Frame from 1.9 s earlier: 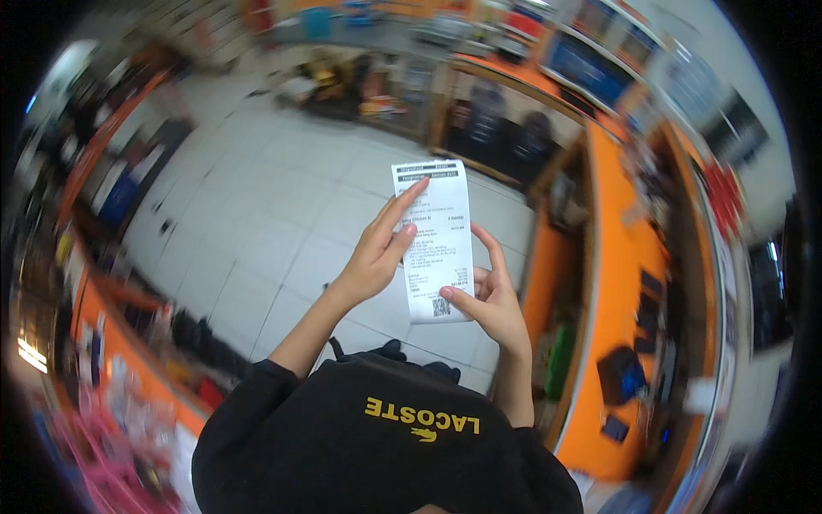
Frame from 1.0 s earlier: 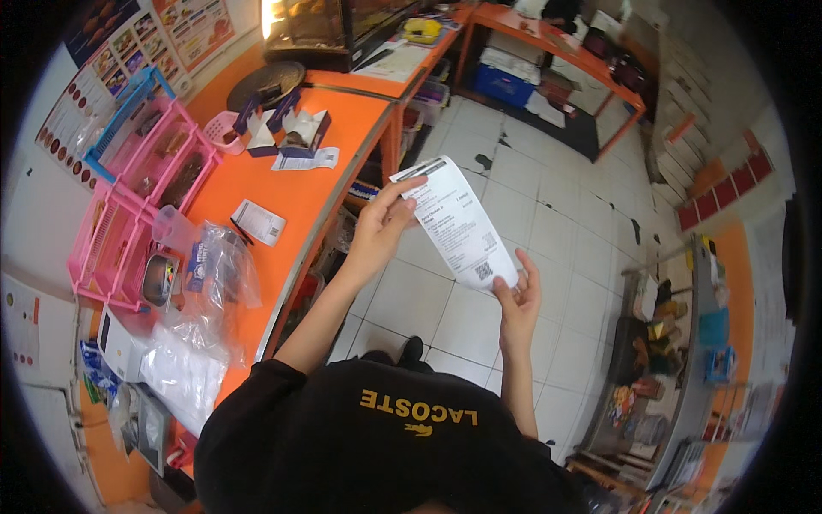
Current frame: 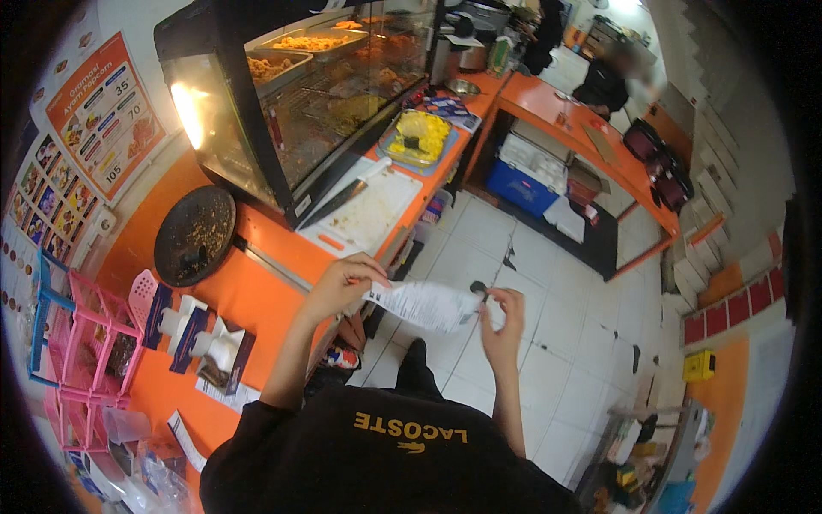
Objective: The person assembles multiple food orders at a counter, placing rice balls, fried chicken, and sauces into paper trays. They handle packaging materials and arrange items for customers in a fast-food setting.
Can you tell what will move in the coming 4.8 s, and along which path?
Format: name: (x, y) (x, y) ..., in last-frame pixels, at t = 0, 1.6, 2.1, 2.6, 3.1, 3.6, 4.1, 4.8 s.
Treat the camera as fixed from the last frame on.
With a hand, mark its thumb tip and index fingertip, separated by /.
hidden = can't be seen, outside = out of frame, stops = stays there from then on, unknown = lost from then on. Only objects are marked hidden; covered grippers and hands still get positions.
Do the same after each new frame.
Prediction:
left hand: (371, 288)/(387, 284) (349, 235)/(338, 232) (273, 332)/(268, 328) (260, 412)/(241, 403) (193, 395)/(183, 390) (148, 342)/(144, 348) (139, 362)/(139, 364) (151, 414)/(143, 414)

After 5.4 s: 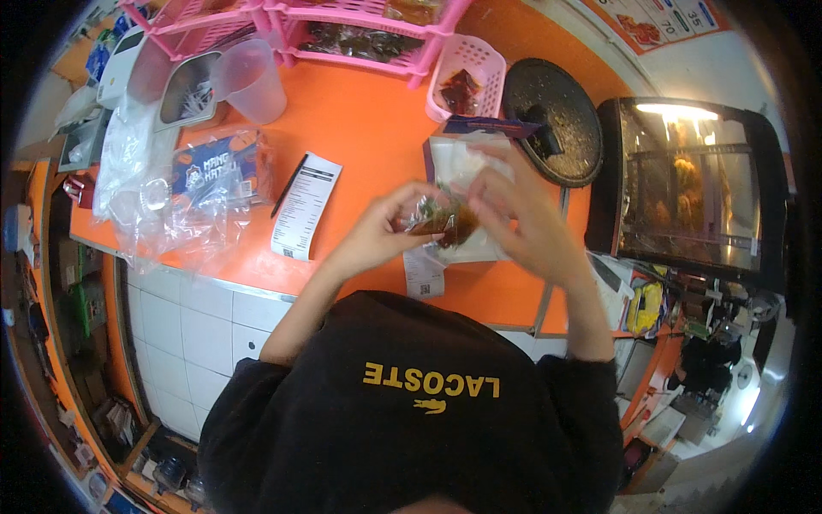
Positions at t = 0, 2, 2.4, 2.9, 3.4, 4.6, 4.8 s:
green sauce packet: (417, 216) (382, 104) (371, 205) (371, 191) hidden hidden hidden
brown sauce packet: (452, 221) (466, 246) stops
dark sauce packet: hidden hidden outside outside (476, 154) hidden hidden
left hand: (436, 236)/(441, 196) (370, 97)/(366, 96) (374, 182)/(367, 193) (358, 170)/(357, 166) (438, 170)/(430, 152) (407, 211)/(397, 215) (429, 235)/(414, 226)
right hand: (478, 201)/(480, 185) (490, 150)/(488, 143) outside outside (477, 159)/(480, 137) (555, 194)/(548, 188) (497, 237)/(498, 219)

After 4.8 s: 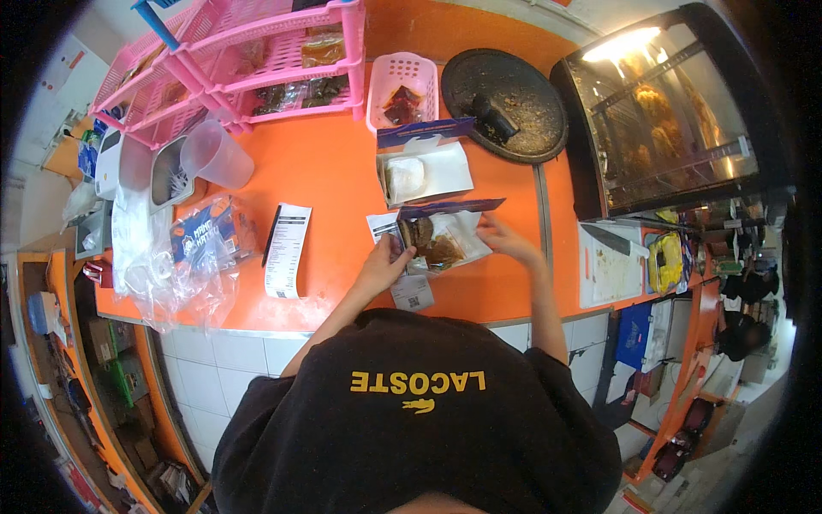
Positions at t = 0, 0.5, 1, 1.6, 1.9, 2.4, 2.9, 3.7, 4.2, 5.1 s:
open blue meal box with rice and sauces: (444, 238) (411, 225) (361, 223) (444, 252) stops
brown sauce packet: (443, 249) (402, 236) hidden hidden hidden hidden hidden hidden hidden hidden
left hand: (410, 249)/(396, 245) (361, 221)/(360, 211) (315, 235)/(309, 215) (597, 304)/(590, 293) (633, 290)/(626, 281) (679, 287)/(678, 277) (692, 271)/(695, 262) (703, 296)/(706, 289) (699, 295)/(702, 290) (694, 308)/(696, 304)
right hand: (480, 234)/(479, 217) (460, 177)/(457, 162) (461, 247)/(457, 228) (668, 285)/(669, 282) (672, 239)/(681, 242) (662, 250)/(666, 244) (690, 280)/(694, 271) (706, 273)/(701, 261) (700, 253)/(687, 245) (706, 264)/(691, 256)

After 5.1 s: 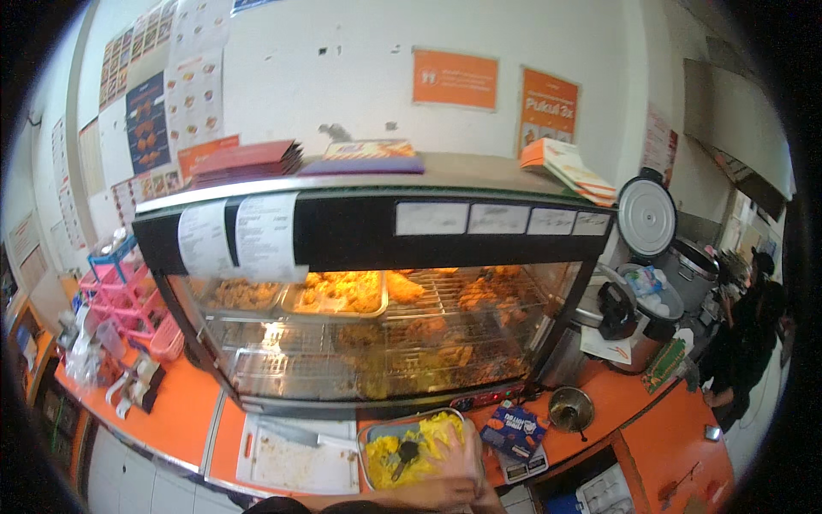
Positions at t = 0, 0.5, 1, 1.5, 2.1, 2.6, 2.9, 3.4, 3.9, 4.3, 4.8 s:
blue Mang Katsu meal box: (514, 430) (514, 430) (515, 424) (484, 423) (492, 444) (469, 449) (497, 442) (446, 468) (441, 471) (485, 429) (576, 420)
left hand: (464, 500)/(475, 492) (515, 215)/(517, 200) (533, 194)/(533, 174) (469, 420)/(456, 408) (470, 462)/(475, 465) (437, 469)/(444, 451) (415, 456)/(407, 428) (413, 480)/(398, 453) (419, 464)/(413, 444) (457, 432)/(461, 409) (544, 396)/(551, 385)
right hand: (469, 427)/(447, 428) (488, 450)/(478, 452) (529, 449)/(532, 434) (523, 444)/(523, 433) (497, 449)/(536, 422) (497, 442)/(496, 415) (499, 451)/(500, 426) (489, 462)/(495, 442) (490, 463)/(507, 438) (532, 455)/(549, 423) (617, 415)/(612, 399)

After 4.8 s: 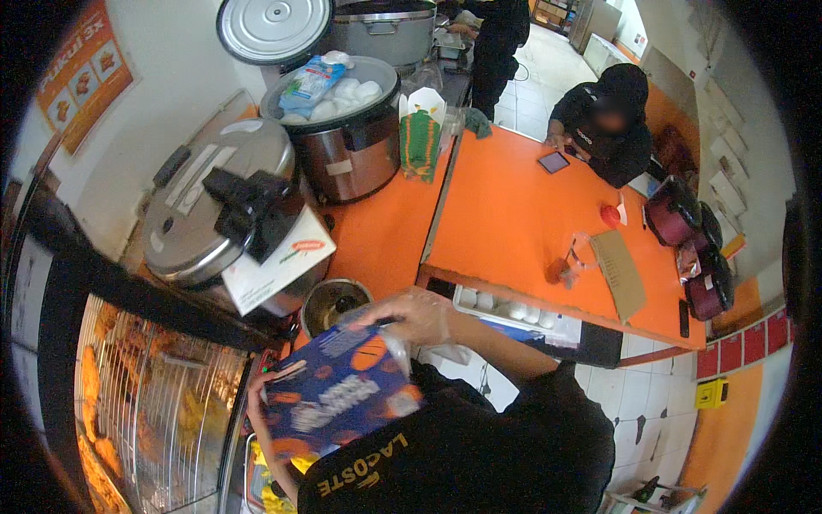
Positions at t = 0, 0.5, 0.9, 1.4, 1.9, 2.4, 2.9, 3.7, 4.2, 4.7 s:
blue Mang Katsu meal box: (337, 392) (296, 385) (295, 421) (321, 374) (352, 364) (345, 382) outside outside outside outside
wrapped white rice ball: (295, 121) (295, 121) (295, 121) (295, 121) (374, 114) (331, 382) outside outside outside outside
left hand: (276, 400)/(271, 375) (251, 426)/(241, 419) (288, 464)/(262, 466) (295, 414)/(281, 422) (308, 389)/(302, 390) (327, 434)/(314, 425) outside outside outside outside
right hand: (381, 339)/(353, 326) (338, 100)/(339, 94) (326, 142)/(333, 147) (301, 135)/(294, 135) (381, 129)/(341, 87) (345, 394)/(307, 360) outside outside outside outside

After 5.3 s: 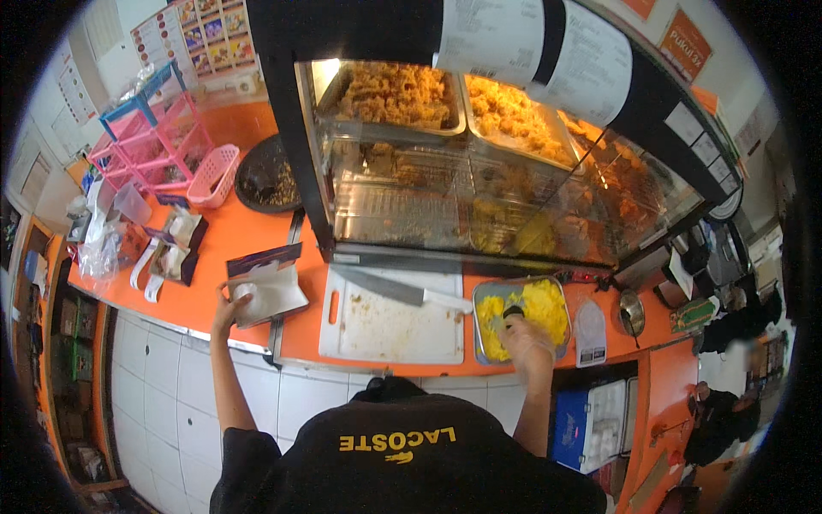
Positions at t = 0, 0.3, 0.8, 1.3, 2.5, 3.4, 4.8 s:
white order receipt: (491, 39) (491, 39) (474, 11) (199, 296) (208, 316) stops
blue Mang Katsu meal box: (267, 287) (223, 270) (224, 267) (224, 267) (257, 268) (183, 257) (183, 257)
wrapped white rice ball: (247, 298) (219, 283) (218, 277) (218, 277) (209, 264) hidden hidden
left hand: (249, 295)/(229, 281) (201, 267)/(177, 269) (444, 105)/(447, 52) (202, 307)/(194, 298) (193, 306)/(190, 283) (192, 184)/(190, 178) (112, 208)/(123, 199)
right hand: (507, 332)/(515, 329) (491, 316)/(501, 310) (418, 327)/(422, 305) (296, 296)/(304, 288) (272, 272)/(292, 274) (130, 186)/(129, 179) (109, 190)/(111, 185)

